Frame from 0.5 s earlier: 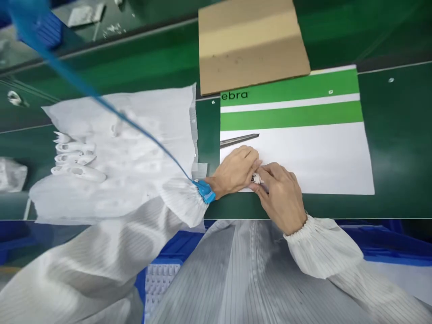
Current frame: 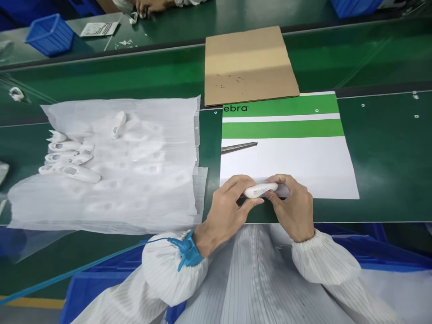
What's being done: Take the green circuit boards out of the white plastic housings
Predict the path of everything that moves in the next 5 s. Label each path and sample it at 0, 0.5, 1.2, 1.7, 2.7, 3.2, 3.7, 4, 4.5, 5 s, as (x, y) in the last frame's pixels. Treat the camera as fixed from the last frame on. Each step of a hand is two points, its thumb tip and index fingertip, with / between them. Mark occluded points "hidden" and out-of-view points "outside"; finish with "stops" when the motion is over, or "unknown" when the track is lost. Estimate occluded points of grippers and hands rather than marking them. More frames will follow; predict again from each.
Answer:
assembled white plastic thermometer: (261, 190) (267, 184) (269, 167) (330, 64) hidden hidden hidden (431, 26) stops
white plastic cover with display window: (78, 174) (78, 174) (78, 174) (78, 174) (85, 173) (88, 172) (115, 165) stops
white plastic cover shell: (119, 124) (119, 124) (119, 124) (119, 124) (118, 127) (136, 134) stops
left hand: (262, 198)/(259, 186) (279, 192)/(275, 180) (265, 181)/(266, 165) (236, 185)/(229, 167) (116, 135)/(109, 132) (86, 153)/(80, 152) (181, 127)/(178, 118) (236, 116)/(234, 108) (238, 118)/(240, 115) (237, 117)/(240, 114)
right hand: (265, 187)/(270, 182) (263, 188)/(268, 182) (274, 171)/(278, 166) (334, 68)/(342, 67) unknown

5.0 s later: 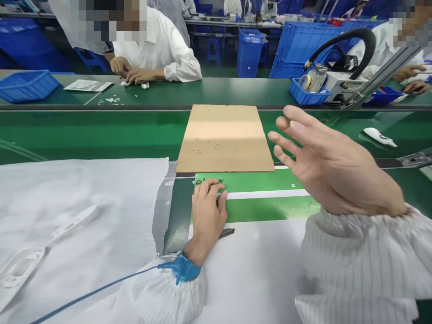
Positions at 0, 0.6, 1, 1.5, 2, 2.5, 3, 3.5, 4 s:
right hand: (292, 120)/(282, 112) (330, 100)/(307, 108) (323, 104)/(314, 102) outside outside outside outside outside (319, 114)/(317, 107)

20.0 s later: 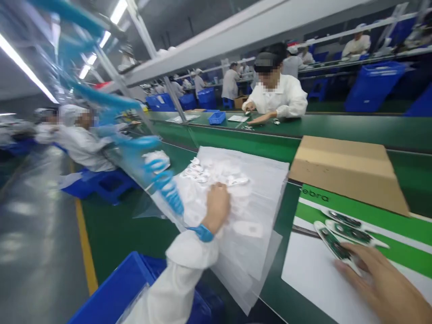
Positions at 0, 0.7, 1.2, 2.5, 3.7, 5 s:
white plastic cover with display window: hidden (308, 256) (309, 264) (345, 260) (340, 256) (337, 266)
white housing with green circuit board: (335, 246) (338, 251) (339, 254) (363, 272) (347, 260) (343, 268)
left hand: (228, 196)/(228, 194) (301, 251)/(306, 252) (304, 264)/(307, 269) (338, 264)/(351, 258) (354, 275)/(357, 261) (335, 267)/(337, 266)
right hand: (331, 260)/(335, 246) (360, 271)/(352, 259) (357, 267)/(352, 261) (361, 273)/(355, 267) (349, 264)/(344, 250) (348, 272)/(348, 272)

